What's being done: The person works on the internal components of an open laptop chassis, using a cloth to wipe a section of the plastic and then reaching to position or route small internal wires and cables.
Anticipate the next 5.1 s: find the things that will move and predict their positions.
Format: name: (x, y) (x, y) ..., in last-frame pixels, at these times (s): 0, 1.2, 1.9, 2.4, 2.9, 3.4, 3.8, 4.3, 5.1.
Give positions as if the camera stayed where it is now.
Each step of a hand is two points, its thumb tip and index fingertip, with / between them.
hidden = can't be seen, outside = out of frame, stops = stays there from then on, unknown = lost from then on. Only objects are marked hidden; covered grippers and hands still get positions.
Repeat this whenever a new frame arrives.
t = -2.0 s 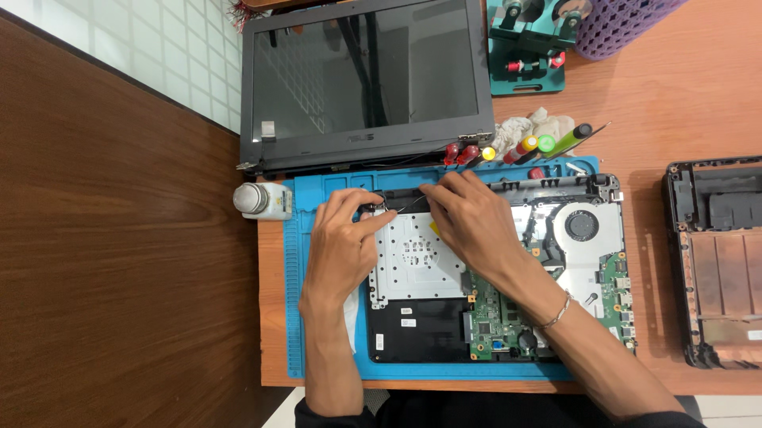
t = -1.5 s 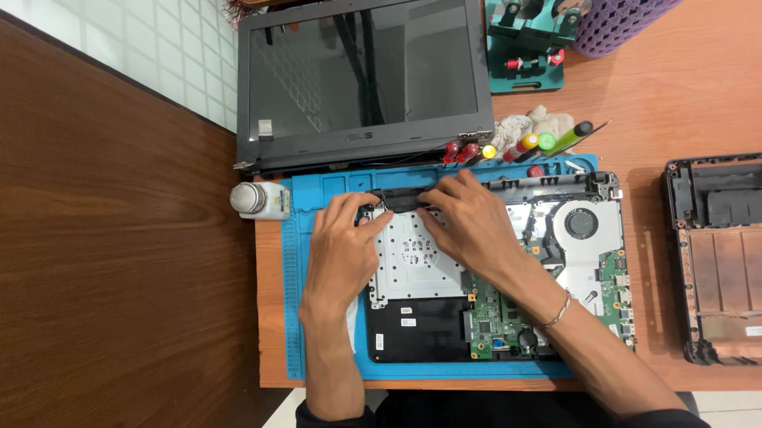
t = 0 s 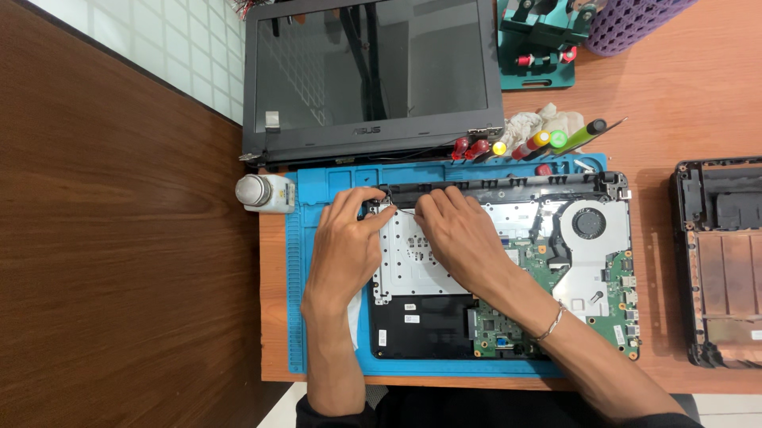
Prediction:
right hand: (420, 221)/(428, 217) (414, 225)/(423, 215) (417, 227)/(427, 223) (431, 239)/(445, 235) (434, 236)/(446, 232) (418, 230)/(429, 223) (411, 223)/(421, 219) (420, 209)/(431, 203) (421, 212)/(427, 206)

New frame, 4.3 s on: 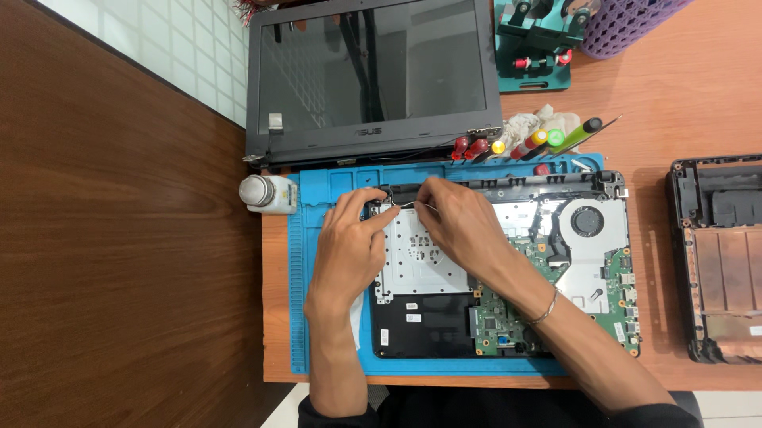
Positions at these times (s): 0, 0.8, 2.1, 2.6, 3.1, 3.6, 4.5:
left hand: (376, 227)/(399, 210) (384, 226)/(398, 206) (376, 223)/(394, 209) (383, 223)/(403, 206) (386, 226)/(406, 204) stops
right hand: (419, 208)/(429, 203) (420, 211)/(425, 205) (438, 217)/(443, 208) (437, 198)/(442, 194) (437, 204)/(442, 200) (437, 217)/(441, 211) (434, 201)/(438, 195)

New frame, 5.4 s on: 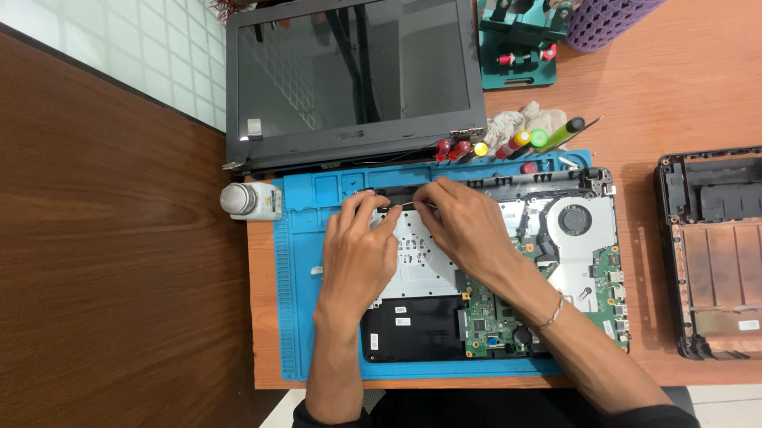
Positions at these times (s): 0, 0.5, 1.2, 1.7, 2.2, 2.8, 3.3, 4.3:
left hand: (389, 234)/(400, 208) (391, 239)/(398, 210) (380, 236)/(390, 216) (391, 237)/(401, 209) (400, 234)/(403, 205) (399, 239)/(406, 210) (405, 238)/(409, 206) (396, 233)/(410, 207)
right hand: (420, 207)/(424, 201) (422, 220)/(425, 214) (423, 225)/(420, 214) (421, 226)/(417, 213) (421, 226)/(419, 212) (435, 213)/(438, 207) (434, 216)/(439, 209) (447, 233)/(440, 213)

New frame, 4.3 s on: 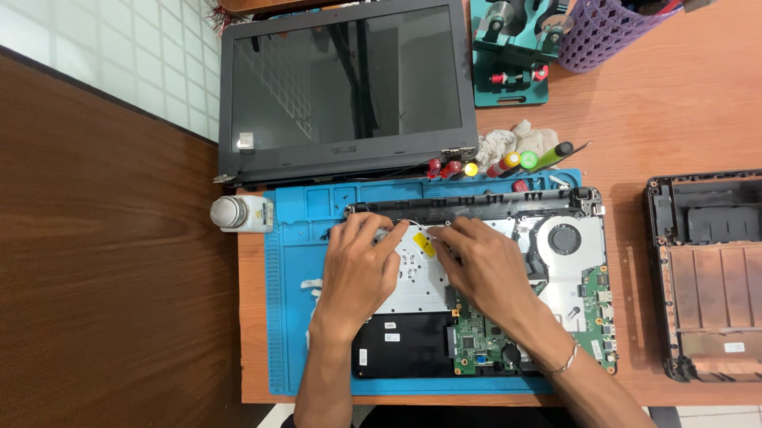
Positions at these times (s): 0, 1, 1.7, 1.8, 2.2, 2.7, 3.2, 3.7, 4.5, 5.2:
thin white antenna wire: (417, 225) (424, 224) (423, 214) (423, 214) (425, 217) (422, 221) (421, 219) (421, 219) (423, 221) (439, 227)
left hand: (390, 250)/(404, 224) (409, 247)/(413, 218) (411, 248)/(413, 218) (411, 248)/(413, 217) (412, 246)/(414, 219) (410, 249)/(414, 221) (409, 249)/(417, 220) (405, 254)/(414, 232) (408, 248)/(412, 221) (410, 250)/(425, 225)
right hand: (440, 250)/(434, 230) (436, 237)/(439, 231) (433, 212)/(440, 207) (433, 210)/(440, 206) (437, 220)/(441, 215) (439, 238)/(435, 226) (430, 251)/(425, 229) (441, 255)/(431, 225) (445, 263)/(434, 228) (463, 252)/(455, 230)

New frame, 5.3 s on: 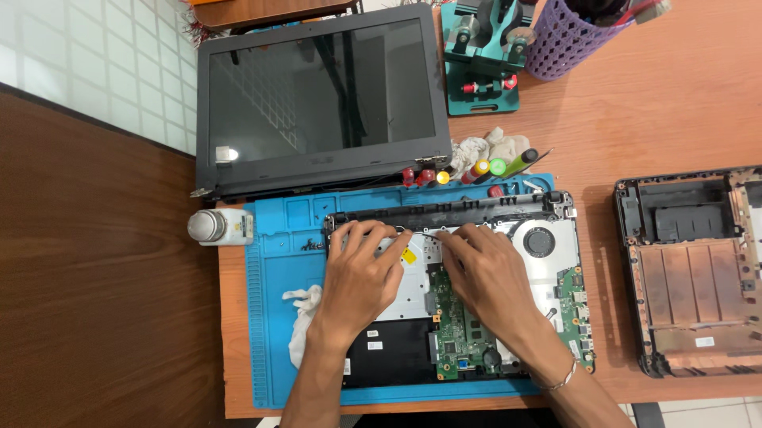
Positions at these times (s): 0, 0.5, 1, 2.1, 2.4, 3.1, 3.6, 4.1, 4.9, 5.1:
left hand: (395, 258)/(408, 234) (403, 258)/(409, 233) (412, 261)/(416, 237) (417, 264)/(419, 232) (416, 264)/(418, 234) (415, 263)/(417, 233) (410, 263)/(415, 240) (410, 260)/(413, 236) (409, 265)/(422, 243) (414, 266)/(427, 240)
right hand: (448, 254)/(440, 236) (445, 252)/(441, 237) (434, 252)/(441, 247) (436, 265)/(437, 255) (445, 247)/(447, 241) (448, 273)/(447, 261) (442, 281)/(437, 259) (431, 282)/(425, 260) (431, 277)/(425, 253) (441, 268)/(436, 250)

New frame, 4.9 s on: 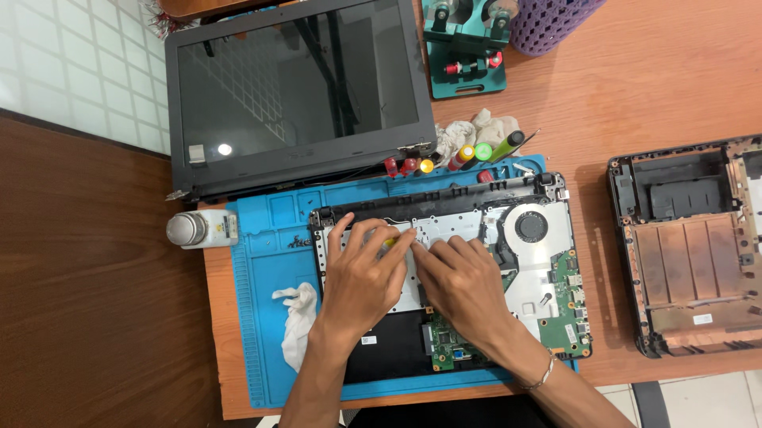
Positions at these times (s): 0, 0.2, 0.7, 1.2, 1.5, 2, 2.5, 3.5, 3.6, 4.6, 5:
left hand: (400, 257)/(413, 234) (405, 257)/(418, 230) (394, 254)/(406, 226) (390, 253)/(402, 225) (399, 259)/(413, 229) (403, 252)/(411, 226) (386, 251)/(398, 230) (403, 256)/(401, 224) stops
right hand: (423, 268)/(416, 244) (433, 258)/(427, 240) (434, 253)/(429, 240) (431, 249)/(429, 237) (432, 246)/(431, 237) (428, 253)/(428, 238) stops

